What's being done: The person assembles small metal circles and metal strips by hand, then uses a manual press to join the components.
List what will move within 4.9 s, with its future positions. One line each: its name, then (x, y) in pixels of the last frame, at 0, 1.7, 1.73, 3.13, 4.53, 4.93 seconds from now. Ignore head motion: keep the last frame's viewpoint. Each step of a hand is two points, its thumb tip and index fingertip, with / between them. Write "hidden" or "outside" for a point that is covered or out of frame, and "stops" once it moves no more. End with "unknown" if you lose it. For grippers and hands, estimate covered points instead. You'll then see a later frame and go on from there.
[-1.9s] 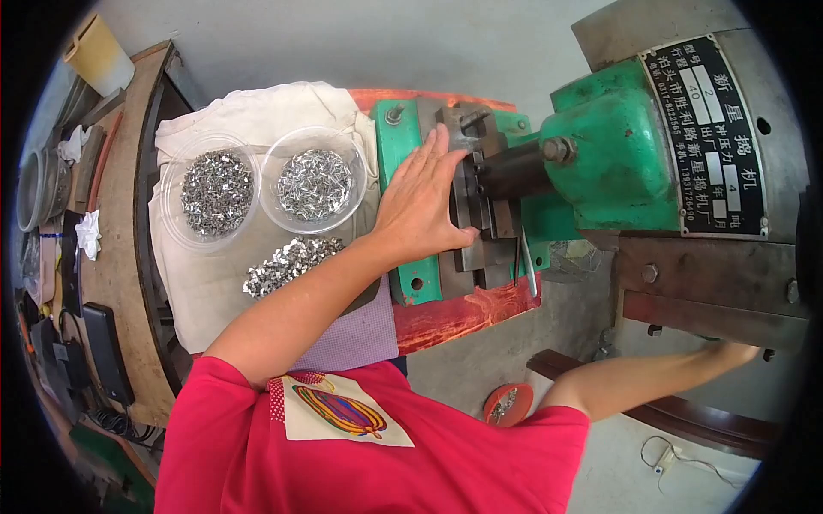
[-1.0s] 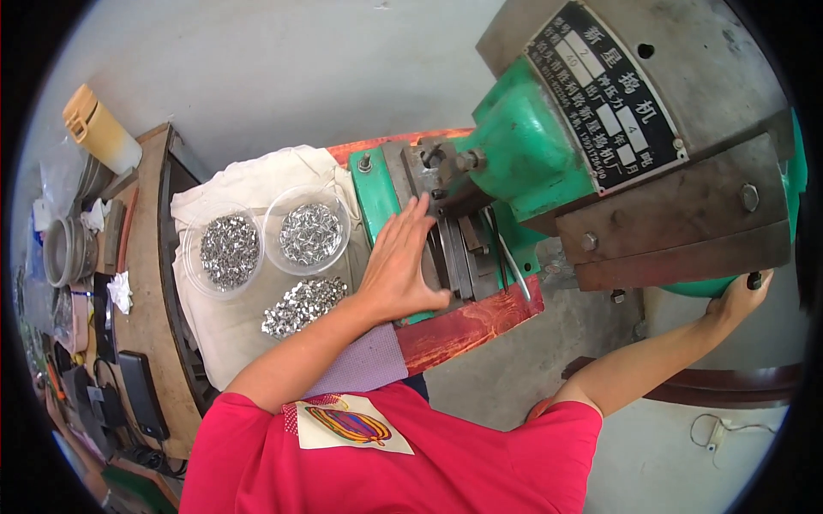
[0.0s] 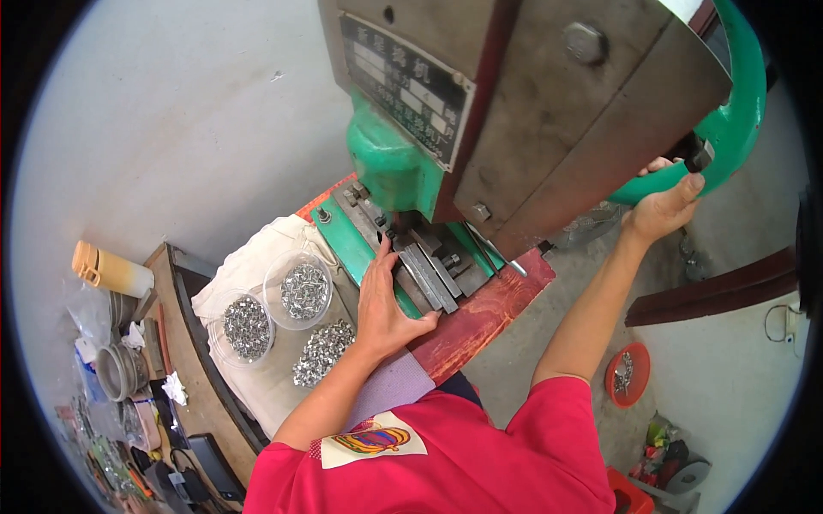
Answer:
green press handwheel: (707, 122) (674, 131) stops
slotted steel die bar: (427, 279) (427, 279) (427, 279) (428, 276) (341, 407) (342, 408)
plain steel cover bar: (432, 274) (432, 274) (432, 274) (434, 273) (321, 405) (318, 405)
left hand: (428, 313)/(394, 255) (429, 334)/(391, 281) (429, 334)/(391, 280) (418, 310)/(389, 238) (334, 415)/(333, 403) (344, 421)/(333, 402)
right hand: (700, 176)/(676, 160) (447, 251)/(456, 255) (446, 251)/(456, 256) (442, 312)/(463, 306) (357, 405)/(347, 388) (365, 404)/(350, 393)

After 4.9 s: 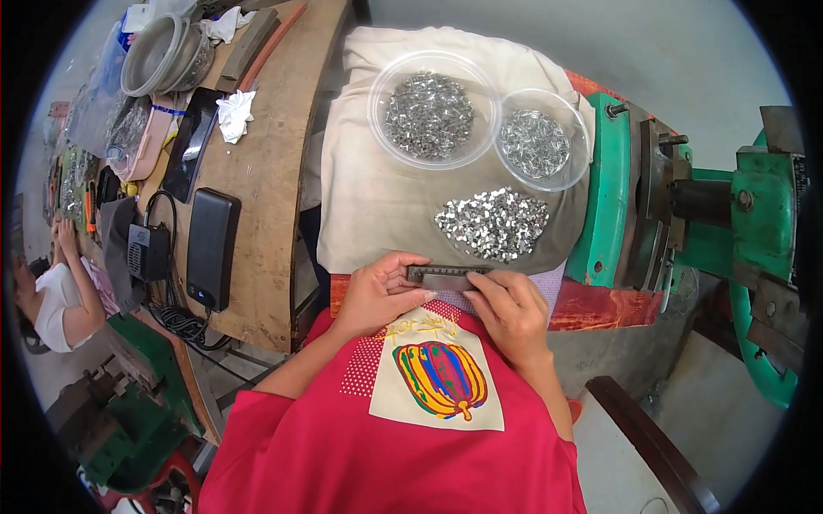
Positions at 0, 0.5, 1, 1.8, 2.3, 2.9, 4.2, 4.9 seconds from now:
slotted steel die bar: (445, 281) (445, 274) (444, 274) (448, 279) (425, 84) (456, 261) (464, 296) (464, 296)
plain steel cover bar: (446, 270) (550, 293) stops
left hand: (426, 293)/(427, 263) (419, 286)/(422, 262) (417, 284)/(420, 259) (415, 267)/(436, 273) (394, 109)/(399, 87) (420, 248)/(435, 259) (437, 252)/(442, 243) (429, 252)/(428, 244)
right hand: (473, 296)/(476, 278) (553, 309)/(565, 293) (454, 293)/(460, 259) (461, 294)/(466, 268) (513, 298)/(536, 276) (501, 307)/(519, 289) (458, 261)/(461, 255) (462, 259)/(468, 256)

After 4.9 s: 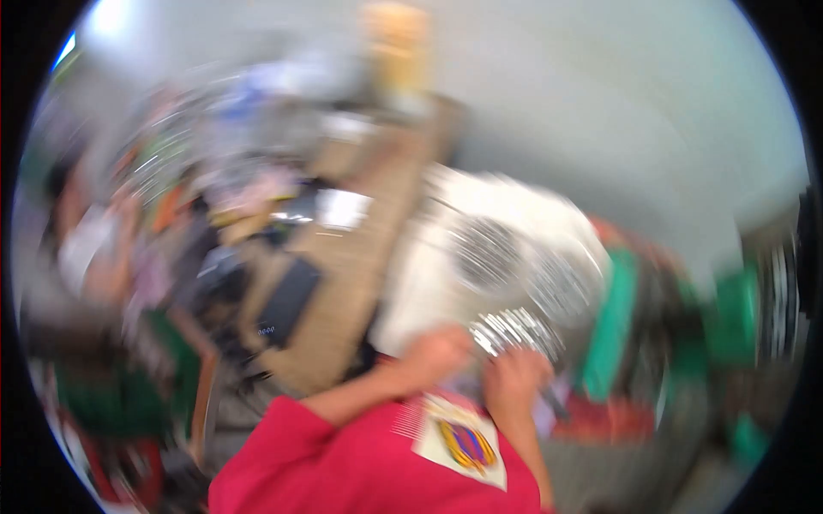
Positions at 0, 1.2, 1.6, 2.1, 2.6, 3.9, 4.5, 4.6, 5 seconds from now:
left hand: (467, 357)/(467, 351) (470, 354)/(470, 350) (457, 386)/(457, 380) (459, 393)/(460, 384) stops
right hand: (492, 366)/(497, 364) (552, 439)/(557, 437) (533, 411)/(536, 412) (502, 362)/(506, 354) (495, 368)/(495, 362) (497, 372)/(499, 367) (494, 370)/(494, 362) (492, 368)/(493, 360) (492, 373)/(497, 371)

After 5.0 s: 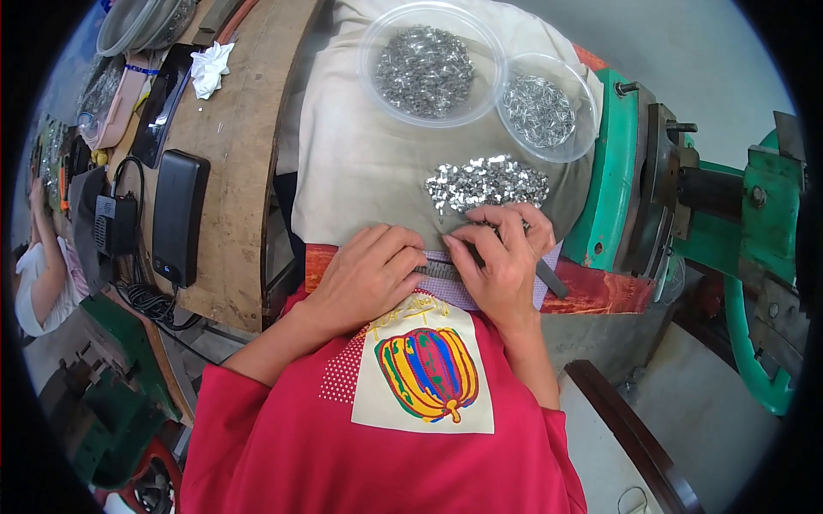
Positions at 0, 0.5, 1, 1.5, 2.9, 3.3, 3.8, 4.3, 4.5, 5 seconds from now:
right hand: (453, 243)/(461, 241) (453, 259)/(459, 252) (449, 241)/(452, 234) (454, 270)/(455, 261) (444, 223)/(451, 216) (459, 239)/(462, 235) (461, 270)/(463, 262) (442, 218)/(441, 209) (442, 218)/(444, 211) (465, 271)/(472, 269)

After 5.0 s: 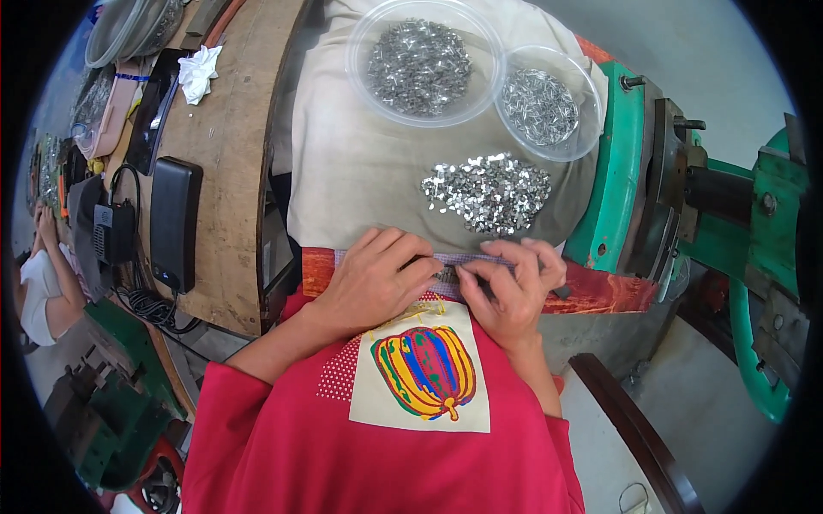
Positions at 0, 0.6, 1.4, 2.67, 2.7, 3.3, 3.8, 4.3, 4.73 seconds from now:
left hand: (429, 285)/(429, 270) (428, 283)/(423, 272) (408, 232)/(409, 220) (428, 214)/(425, 202) (427, 215)/(424, 204) (415, 235)/(412, 226) (431, 284)/(429, 275) (438, 284)/(437, 271) (446, 282)/(446, 272)
right hand: (465, 271)/(472, 270) (451, 223)/(452, 215) (473, 288)/(476, 281) (483, 262)/(487, 258) (484, 269)/(488, 264) (481, 270)/(483, 263) (467, 235)/(469, 229) (488, 255)/(492, 249) (470, 281)/(474, 277)

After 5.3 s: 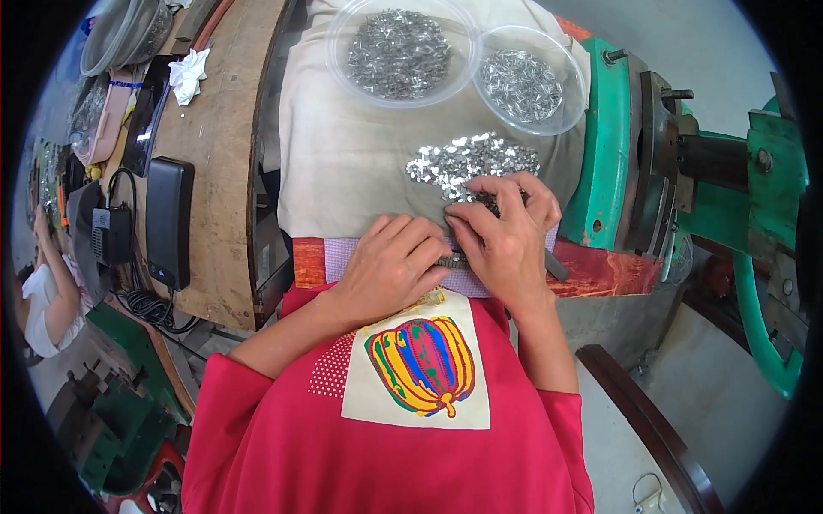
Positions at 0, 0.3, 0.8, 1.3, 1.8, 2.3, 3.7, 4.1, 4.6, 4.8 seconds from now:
slotted steel die bar: (447, 260) (447, 260) (452, 260) (450, 261) (455, 260) (448, 261) (445, 259) (452, 261) (468, 262) (458, 262)
right hand: (459, 223)/(460, 215) (464, 224)/(469, 218) (472, 273)/(478, 266) (473, 274)/(477, 268) (473, 273)/(477, 267) (472, 272)/(476, 265) (487, 245)/(494, 241) (476, 272)/(480, 266) (485, 277)/(488, 267) (477, 278)/(478, 268)

